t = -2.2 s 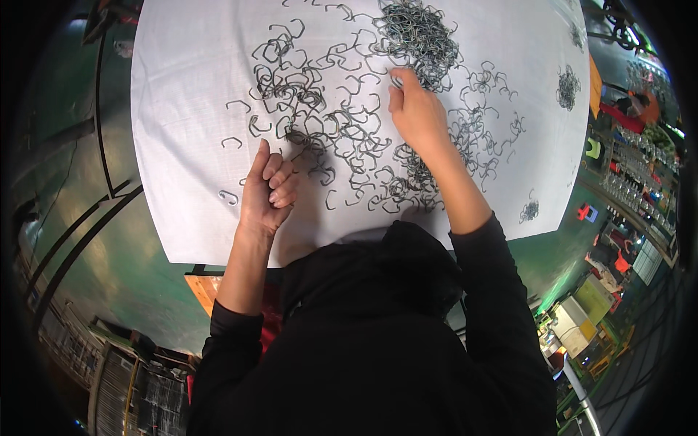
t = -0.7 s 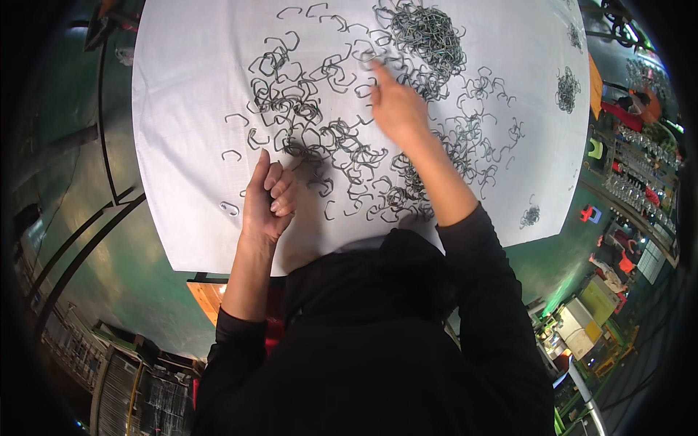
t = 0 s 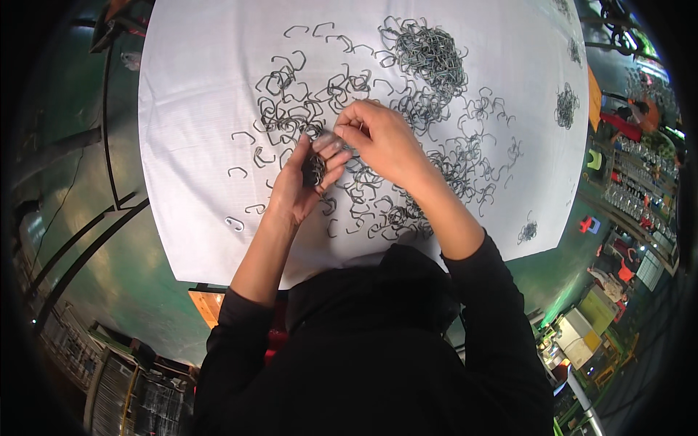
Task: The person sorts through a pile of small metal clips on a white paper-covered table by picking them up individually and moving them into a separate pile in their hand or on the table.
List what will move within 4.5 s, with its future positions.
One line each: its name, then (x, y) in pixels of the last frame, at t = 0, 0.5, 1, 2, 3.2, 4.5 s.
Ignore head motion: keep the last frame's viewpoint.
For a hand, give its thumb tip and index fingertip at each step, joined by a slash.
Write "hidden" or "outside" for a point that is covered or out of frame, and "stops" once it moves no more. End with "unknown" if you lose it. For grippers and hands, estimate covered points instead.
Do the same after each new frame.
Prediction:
handful of metal clips: (313, 170) (294, 179) (299, 176) (307, 171) (321, 176) (301, 189)
left hand: (300, 135)/(331, 137) (287, 138)/(289, 168) unknown
right hand: (351, 120)/(348, 112) (371, 65)/(370, 63) (369, 88)/(370, 86) (338, 127)/(338, 126) (354, 158)/(356, 153) (372, 109)/(377, 105)

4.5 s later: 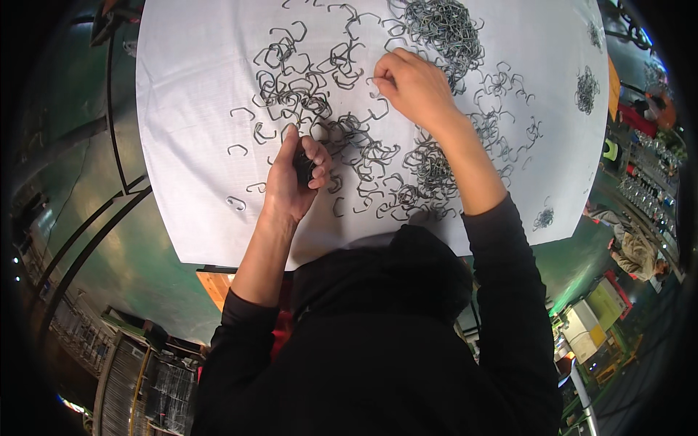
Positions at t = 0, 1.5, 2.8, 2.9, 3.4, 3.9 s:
handful of metal clips: (303, 167) (283, 176) (295, 177) (294, 177) (319, 176) (294, 175)
left hand: (287, 128)/(307, 155) (272, 133)/(273, 170) (283, 133)/(286, 169) (284, 133)/(288, 169) (308, 137)/(328, 154) (283, 135)/(290, 162)
right hand: (380, 81)/(385, 77) (400, 110)/(396, 99) (409, 116)/(402, 109) (404, 108)/(402, 104) (391, 164)/(407, 133) (403, 130)/(415, 100)

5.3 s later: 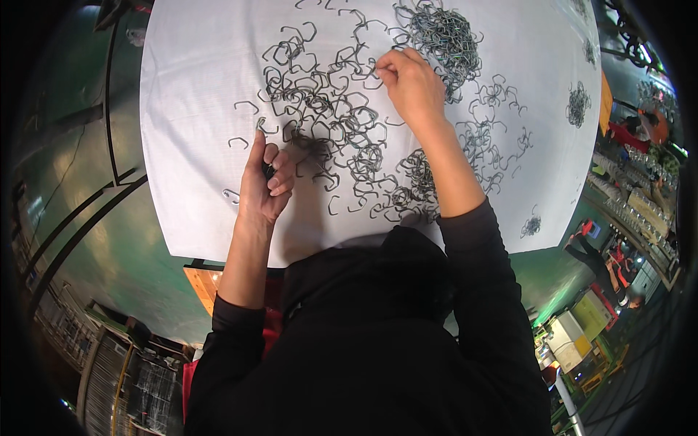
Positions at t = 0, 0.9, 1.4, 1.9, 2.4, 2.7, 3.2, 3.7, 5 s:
handful of metal clips: (268, 171) (301, 160) (306, 164) (316, 155) (335, 153) (335, 146) (321, 146) (299, 145) (334, 134)
large tangled clump of metal clips: (446, 43) (446, 43) (446, 43) (446, 43) (446, 43) (446, 43) (454, 24) (459, 30) (459, 30)
left hand: (256, 135)/(264, 159) (285, 125)/(314, 132) (298, 123)/(309, 149) (314, 125)/(331, 126) (337, 123)/(354, 119) (335, 115)/(355, 121) (313, 106)/(327, 132) (289, 107)/(301, 131) (325, 100)/(355, 108)
right hand: (381, 73)/(380, 68) (351, 113)/(351, 95) (413, 77)/(412, 68) (401, 79)/(402, 74) (347, 133)/(349, 125) (350, 143)/(352, 138) (444, 37)/(443, 22) (408, 73)/(401, 59) (379, 97)/(387, 92)

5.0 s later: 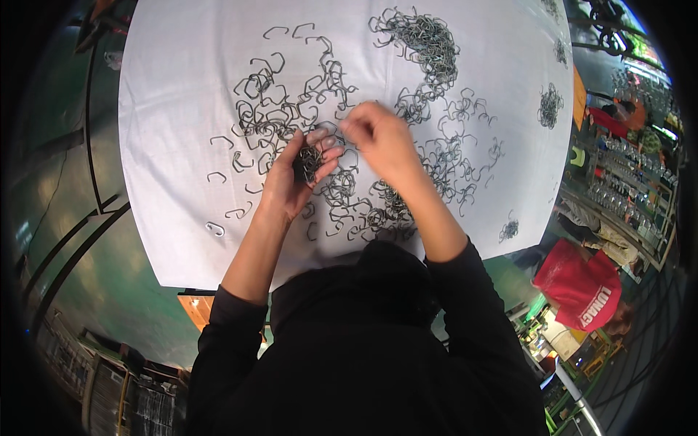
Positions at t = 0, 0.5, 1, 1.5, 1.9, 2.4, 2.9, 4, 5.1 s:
handful of metal clips: (306, 163) (292, 181) (289, 199) (296, 200) (305, 200) (323, 182) (322, 188) (306, 188) (290, 193)
left hand: (295, 131)/(325, 137) (282, 137)/(289, 168) (275, 154)/(285, 191) (285, 159)/(295, 188) (295, 161)/(313, 182) (312, 146)/(331, 165) (310, 152)/(337, 165) (290, 156)/(308, 171) (269, 159)/(292, 177)
right hand: (348, 124)/(356, 118) (384, 138)/(394, 109) (382, 124)/(371, 107) (379, 109)/(384, 108) (394, 106)/(399, 104) (387, 113)/(388, 107) (392, 115)/(398, 109) (376, 177)/(396, 146) (424, 112)/(429, 89)

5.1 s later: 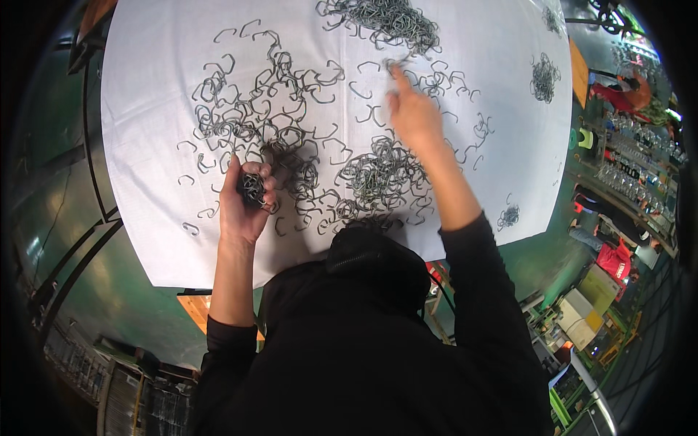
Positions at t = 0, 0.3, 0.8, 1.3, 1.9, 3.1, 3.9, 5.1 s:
handful of metal clips: (253, 189) (255, 187) (254, 188) (292, 183) (275, 178) (264, 177) (258, 176) (277, 129)
large tangled clump of metal clips: (393, 20) (393, 20) (393, 20) (393, 20) (380, 11) (422, 22) stops
left hand: (232, 157)/(252, 173) (233, 156)/(255, 172) (232, 157)/(253, 172) (272, 148)/(303, 161) (259, 143)/(280, 161) (244, 145)/(264, 162) (239, 144)/(260, 160) (259, 95)/(289, 97)
right hand: (396, 93)/(400, 68) (400, 97)/(401, 71) (363, 113)/(370, 109) (341, 150)/(342, 136) (384, 24)/(390, 2) (328, 79)/(332, 46) (303, 83)/(309, 46) (305, 81)/(306, 70)

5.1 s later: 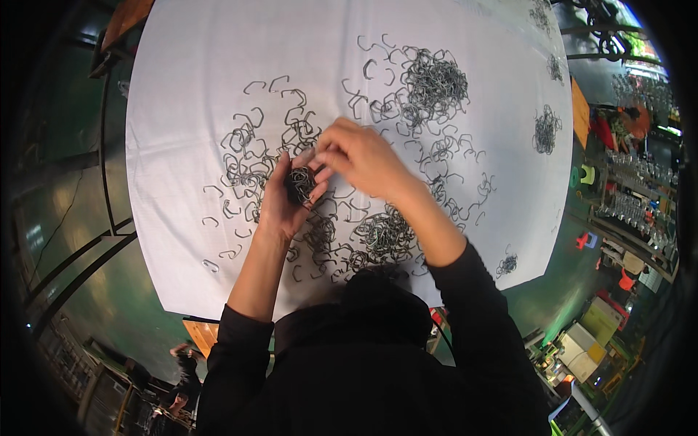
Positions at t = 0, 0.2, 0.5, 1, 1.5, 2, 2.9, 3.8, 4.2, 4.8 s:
handful of metal clips: (300, 185) (295, 194) (281, 205) (280, 209) stops
large tangled clump of metal clips: (434, 84) (434, 84) (434, 84) (434, 84) (434, 84) (434, 84) (434, 84) (430, 78) (458, 66) (457, 70)
thick dark C-shaped metal clip: (368, 69) (368, 69) (368, 69) (368, 69) (368, 71) (388, 138) hidden hidden hidden hidden
left hand: (284, 151)/(312, 157) (282, 160)/(304, 169) (270, 174)/(285, 187) (265, 178)/(282, 191) stops
right hand: (329, 145)/(329, 132) (355, 153)/(367, 127) (355, 140)/(365, 116) (364, 145)/(372, 117) (364, 95)/(367, 73) (390, 156)/(403, 126) (369, 171)/(373, 152) (422, 84)/(423, 65) (453, 64)/(457, 51) (360, 178)/(377, 143)

